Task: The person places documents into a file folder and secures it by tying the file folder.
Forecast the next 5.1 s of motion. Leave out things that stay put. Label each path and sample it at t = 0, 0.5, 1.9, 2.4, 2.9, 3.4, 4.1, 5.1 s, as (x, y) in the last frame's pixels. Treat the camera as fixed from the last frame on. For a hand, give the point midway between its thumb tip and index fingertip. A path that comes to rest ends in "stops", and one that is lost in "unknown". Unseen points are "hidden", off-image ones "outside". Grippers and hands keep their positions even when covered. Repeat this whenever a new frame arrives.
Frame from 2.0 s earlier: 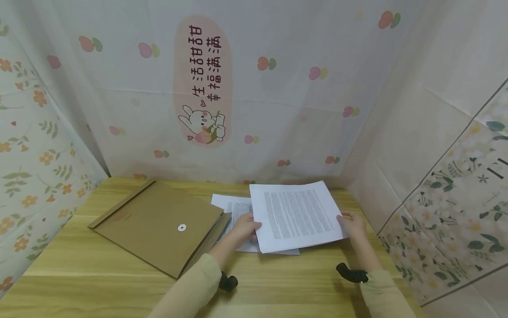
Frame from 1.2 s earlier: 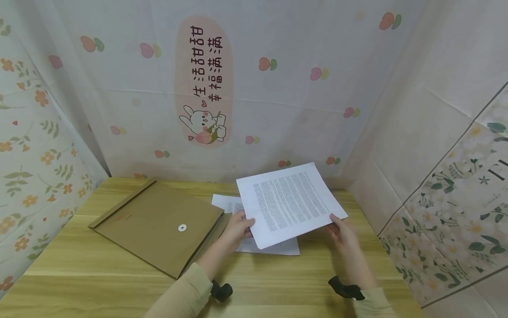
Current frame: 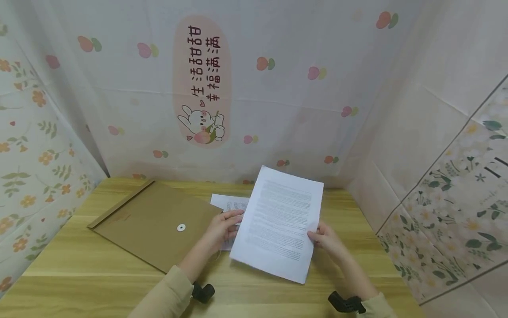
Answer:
stack of printed white papers: (281, 221) (267, 247) (257, 220) (270, 226) (269, 233) (266, 244) (260, 249) (255, 240)
left hand: (245, 217) (246, 219) (216, 210) (214, 220) (206, 236) (199, 243) (201, 244) (202, 248)
right hand: (309, 230) (296, 241) (303, 239) (313, 240) (311, 248) (310, 255) (305, 259) (301, 247)

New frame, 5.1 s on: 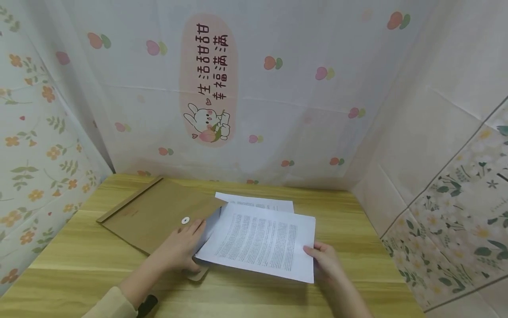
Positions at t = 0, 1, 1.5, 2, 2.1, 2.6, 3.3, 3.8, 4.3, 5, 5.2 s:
stack of printed white papers: (258, 240) (232, 252) (224, 248) (217, 245) (216, 245) (213, 233) (211, 228) (213, 230) hidden hidden hidden
left hand: (205, 247) (207, 252) (207, 251) (208, 250) (208, 250) (208, 250) (209, 250) (211, 248) (210, 253) (213, 221) (218, 211)
right hand: (305, 249) (270, 261) (253, 253) (231, 248) (228, 247) (219, 238) (211, 234) (217, 236) (237, 235) (277, 225) (293, 220)

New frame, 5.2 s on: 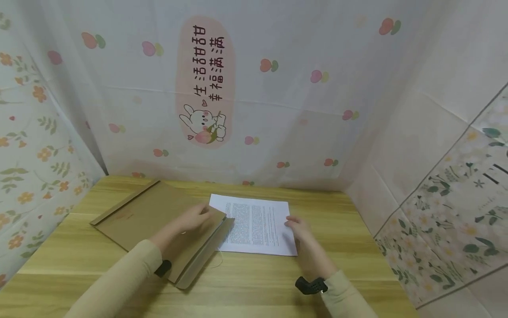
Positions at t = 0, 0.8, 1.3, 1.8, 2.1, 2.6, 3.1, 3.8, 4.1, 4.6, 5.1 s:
stack of printed white papers: (251, 224) (253, 226) (255, 226) (259, 219) (265, 214) (277, 214) (287, 210) (271, 208) (264, 203) (261, 201) (250, 211)
left hand: (214, 213) (215, 193) (219, 206) (222, 191) (230, 187) (233, 187) (235, 200) (236, 191) (233, 188) (225, 186) (216, 199)
right hand: (289, 221) (300, 220) (299, 222) (300, 222) (299, 223) (314, 220) (319, 224) (299, 233) (291, 232) (287, 233) (284, 239)

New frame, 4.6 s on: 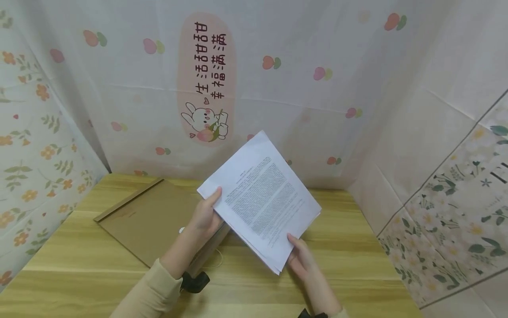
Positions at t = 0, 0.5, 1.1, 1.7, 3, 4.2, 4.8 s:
stack of printed white papers: (263, 200) (253, 210) (261, 226) (269, 229) (268, 247) (238, 244) (230, 241)
left hand: (227, 185) (218, 197) (205, 213) (201, 238) (203, 248) (211, 252) (212, 253)
right hand: (290, 232) (286, 238) (298, 240) (306, 245) (307, 255) (269, 245) (254, 244)

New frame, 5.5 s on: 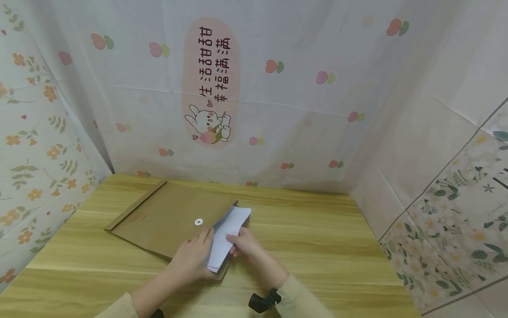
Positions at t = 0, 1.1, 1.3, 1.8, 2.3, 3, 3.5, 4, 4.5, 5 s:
stack of printed white papers: (225, 237) (225, 226) (225, 227) (226, 232) hidden hidden hidden hidden hidden hidden
brown string-tie file folder: (175, 223) (177, 226) (178, 225) (178, 227) (178, 228) (179, 228) (180, 229) (183, 232) (201, 217) (228, 198)
left hand: (217, 256) (220, 258) (220, 260) (219, 264) (205, 252) (145, 211) (125, 210) (129, 223) unknown
right hand: (228, 237) (219, 235) (219, 235) (224, 236) (246, 227) (250, 237) (242, 241) (246, 243) (266, 231) (266, 225)

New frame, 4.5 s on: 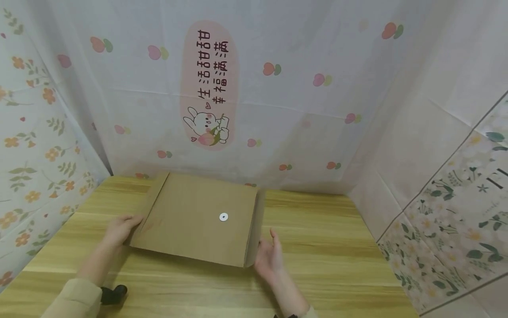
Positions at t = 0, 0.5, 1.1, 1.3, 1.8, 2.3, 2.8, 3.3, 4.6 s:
brown string-tie file folder: (199, 218) (226, 200) (242, 199) (242, 206) (249, 225) (245, 235) stops
right hand: (264, 232) (264, 226) (260, 217) (265, 221) (279, 229) (277, 232) (290, 200) (293, 182) (287, 184)

